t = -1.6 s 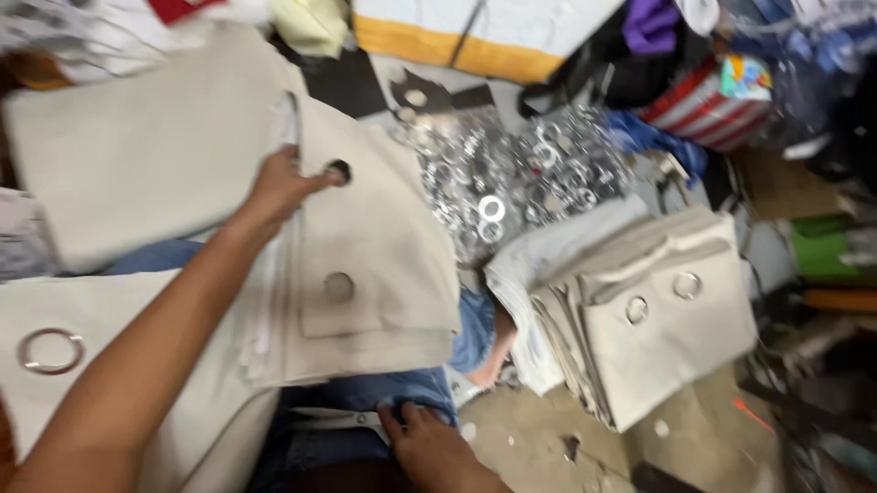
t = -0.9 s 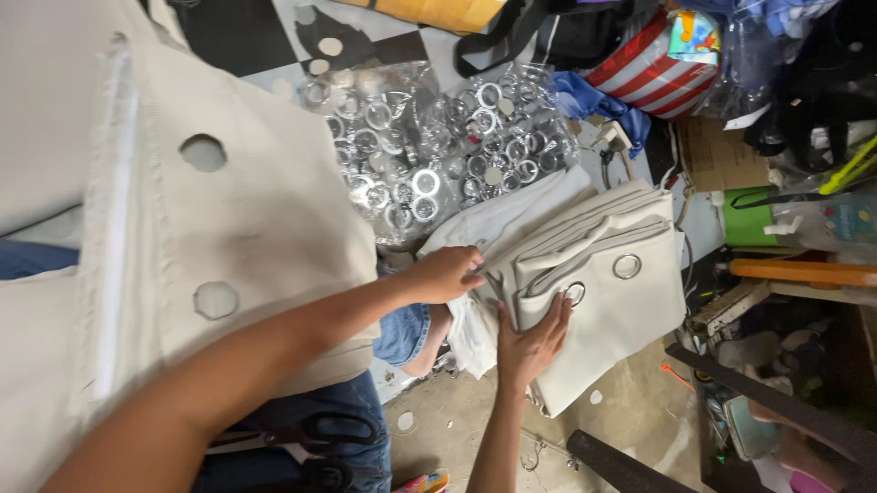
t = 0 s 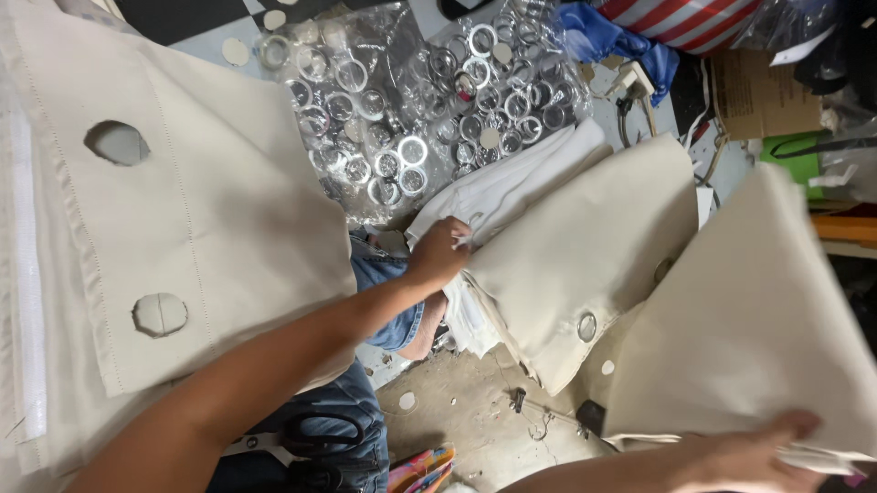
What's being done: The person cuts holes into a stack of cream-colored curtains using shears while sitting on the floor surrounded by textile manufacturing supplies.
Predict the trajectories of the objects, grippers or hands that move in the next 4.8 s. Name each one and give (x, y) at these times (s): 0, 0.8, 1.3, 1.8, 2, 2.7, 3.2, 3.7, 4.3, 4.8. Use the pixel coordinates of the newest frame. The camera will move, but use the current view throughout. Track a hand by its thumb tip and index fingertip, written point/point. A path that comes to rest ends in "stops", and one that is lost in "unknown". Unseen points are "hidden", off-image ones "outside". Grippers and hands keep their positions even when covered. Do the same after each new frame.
cream curtain with cut holes: (171, 226) (171, 226) (171, 226) (171, 226) (171, 226) (171, 226) (176, 253) (203, 226) (190, 234) (218, 217)
folded cream curtains with silver grommets: (740, 336) (810, 343) (611, 285) (696, 306) (714, 308) (663, 285) (585, 291) (336, 477) stops
left hand: (466, 247)/(471, 234) (477, 264)/(468, 247) (519, 289)/(513, 266) (498, 268)/(498, 266) (448, 249)/(453, 248) (446, 250)/(458, 250) outside (22, 251)/outside outside/(80, 192) outside/(71, 200)
right hand: (813, 416)/(833, 417) (666, 379)/(717, 388) (478, 292)/(559, 294) (692, 337)/(759, 336) (717, 337)/(781, 332) (653, 322)/(710, 326) (487, 304)/(542, 274) (195, 385)/(208, 285) outside/(94, 389) (269, 324)/(297, 302)

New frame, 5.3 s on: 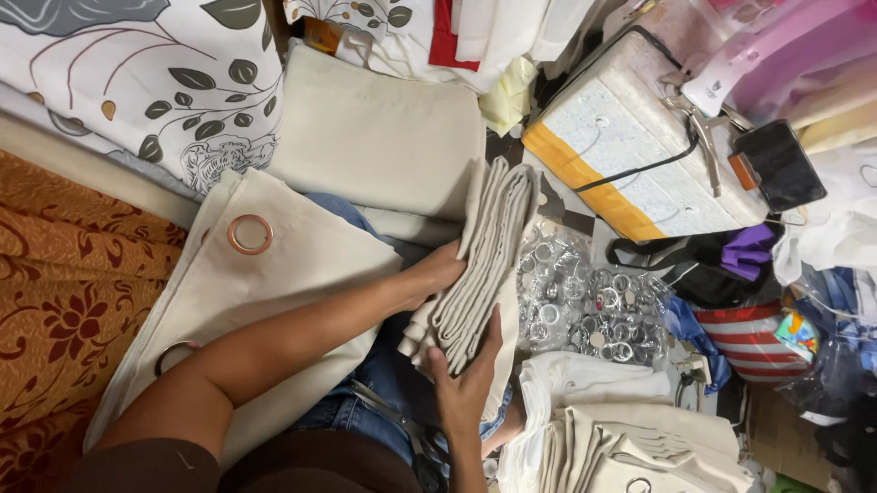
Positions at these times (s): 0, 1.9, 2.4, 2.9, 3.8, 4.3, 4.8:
cream curtain with cut holes: (473, 271) hidden (370, 204) (375, 204) (371, 216) (377, 213) (365, 215)
black-handled shears: (408, 429) (408, 429) (417, 439) outside (465, 415) (514, 416) (509, 413)
right hand: (434, 345)/(500, 307) (451, 389)/(472, 362) (433, 479)/(429, 429) outside/(482, 484) (452, 428)/(448, 406) (487, 436)/(501, 413) (513, 432)/(527, 410)

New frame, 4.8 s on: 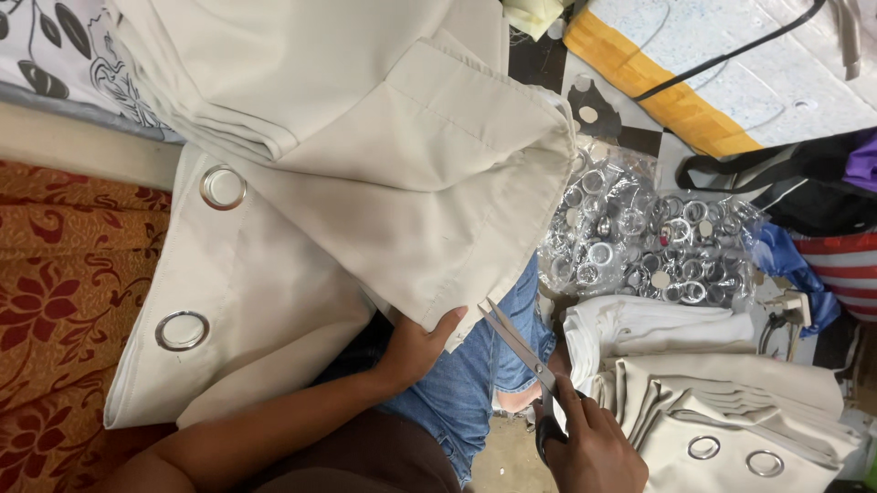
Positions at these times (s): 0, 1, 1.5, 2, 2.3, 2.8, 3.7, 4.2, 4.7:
black-handled shears: (540, 377) (544, 372) (478, 421) (454, 412) (448, 405) (448, 409) (467, 400) (477, 393) (502, 379)
left hand: (462, 310)/(458, 285) (462, 308)/(460, 287) (460, 317)/(463, 295) (455, 325)/(460, 303) (459, 330)/(467, 311) (455, 330)/(464, 330) (453, 315)/(457, 296) (448, 312)/(452, 289) (437, 308)/(445, 285)
right hand: (543, 399)/(560, 375) (579, 421)/(574, 376) (496, 438)/(454, 428) (464, 416)/(427, 411) (443, 411)/(420, 412) (434, 417)/(419, 415) (454, 418)/(435, 409) (465, 418)/(449, 406) (495, 406)/(481, 399)

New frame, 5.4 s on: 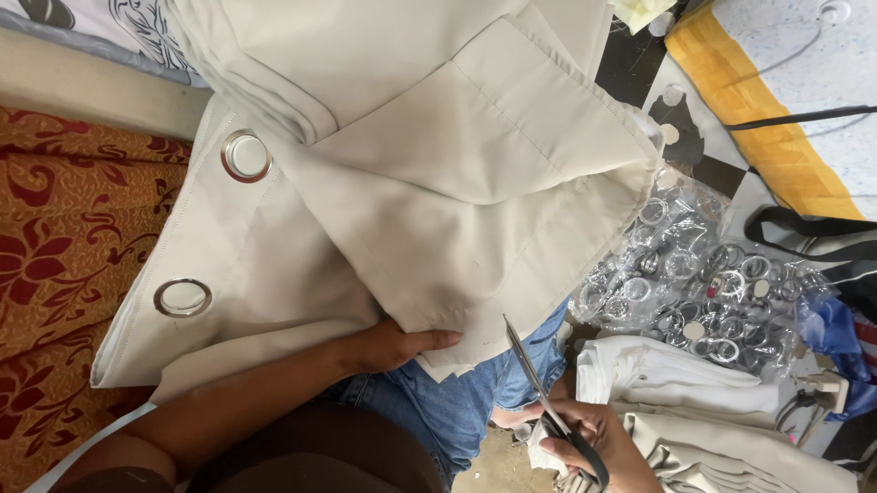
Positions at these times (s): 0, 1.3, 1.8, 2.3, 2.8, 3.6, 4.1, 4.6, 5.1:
black-handled shears: (551, 408) (599, 352) (605, 327) (604, 314) (595, 306) (599, 341) (559, 388) (536, 419) (493, 429)
left hand: (455, 336)/(468, 308) (451, 341)/(462, 315) (450, 340)/(460, 313) (451, 334)/(458, 304) (451, 324)/(454, 315) (460, 332)/(463, 301) (460, 351)/(475, 315) (464, 364)/(476, 330) (469, 363)/(470, 355)
right hand: (537, 446)/(525, 415) (602, 386)/(577, 361) (624, 368)/(590, 324) (634, 347)/(597, 311) (630, 327)/(594, 304) (655, 375)/(605, 323) (591, 420)/(575, 375) (531, 450)/(544, 413) (463, 454)/(502, 428)

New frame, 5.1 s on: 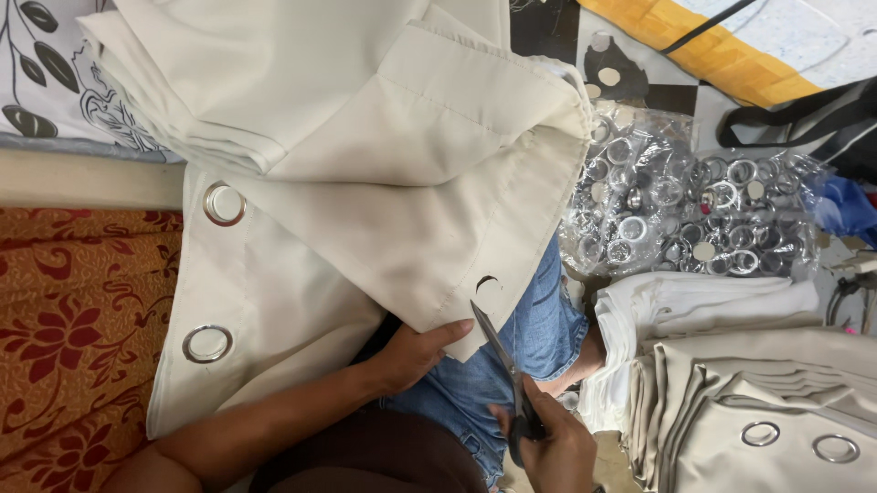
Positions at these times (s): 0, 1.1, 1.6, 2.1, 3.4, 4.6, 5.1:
cream curtain with cut holes: (356, 151) (359, 140) (370, 139) (382, 164) (421, 244) (350, 271) (350, 269)
black-handled shears: (515, 381) (503, 388) (538, 343) (520, 303) outside (703, 352) (626, 175)
left hand: (469, 323)/(469, 316) (470, 327)/(479, 289) (509, 269)/(530, 265) (525, 140)/(567, 53) unknown
right hand: (494, 412)/(523, 377) (479, 396)/(494, 379) (518, 346)/(519, 330) (492, 299)/(531, 287) outside (716, 339)/(732, 350) (602, 168)/(641, 164)

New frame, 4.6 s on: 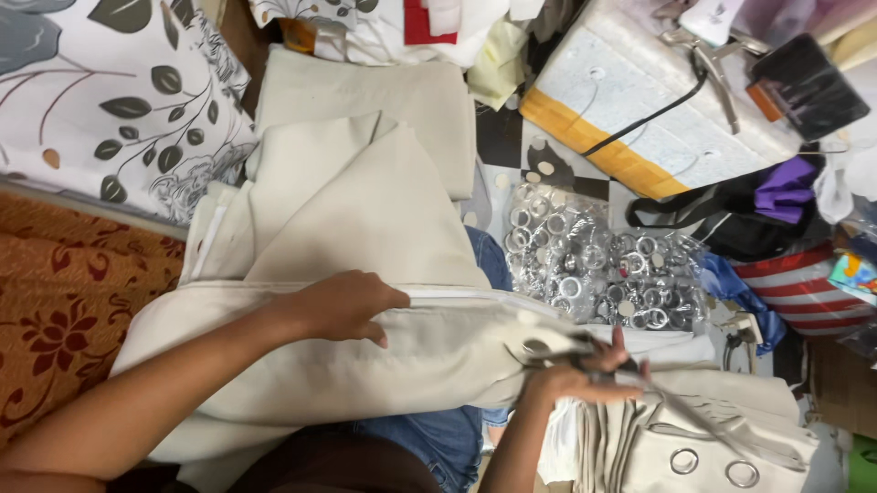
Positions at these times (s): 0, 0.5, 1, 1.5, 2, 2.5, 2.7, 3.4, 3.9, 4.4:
cream curtain with cut holes: (343, 301) (346, 297) (324, 315) (330, 320) (328, 320) (332, 315) (326, 318) stops
black-handled shears: (623, 370) (560, 242) (509, 424) (434, 441) (420, 446) (415, 448) (415, 458) (388, 450) (341, 444) (349, 444)
left hand: (380, 342)/(394, 315) (344, 335)/(345, 311) (389, 336)/(397, 325) (413, 340)/(421, 323) (406, 345)/(428, 327) (408, 342)/(433, 316) (417, 339)/(428, 319) (432, 319)/(431, 312) (422, 335)/(417, 321) (437, 309)/(420, 312)
right hand: (631, 356)/(644, 368) (542, 236)/(570, 234) (537, 438)/(494, 419) (454, 459)/(420, 481) (449, 458)/(402, 468) (427, 465)/(400, 476) (432, 483)/(395, 485) (403, 458)/(356, 454) (342, 428)/(314, 436) (359, 442)/(318, 437)

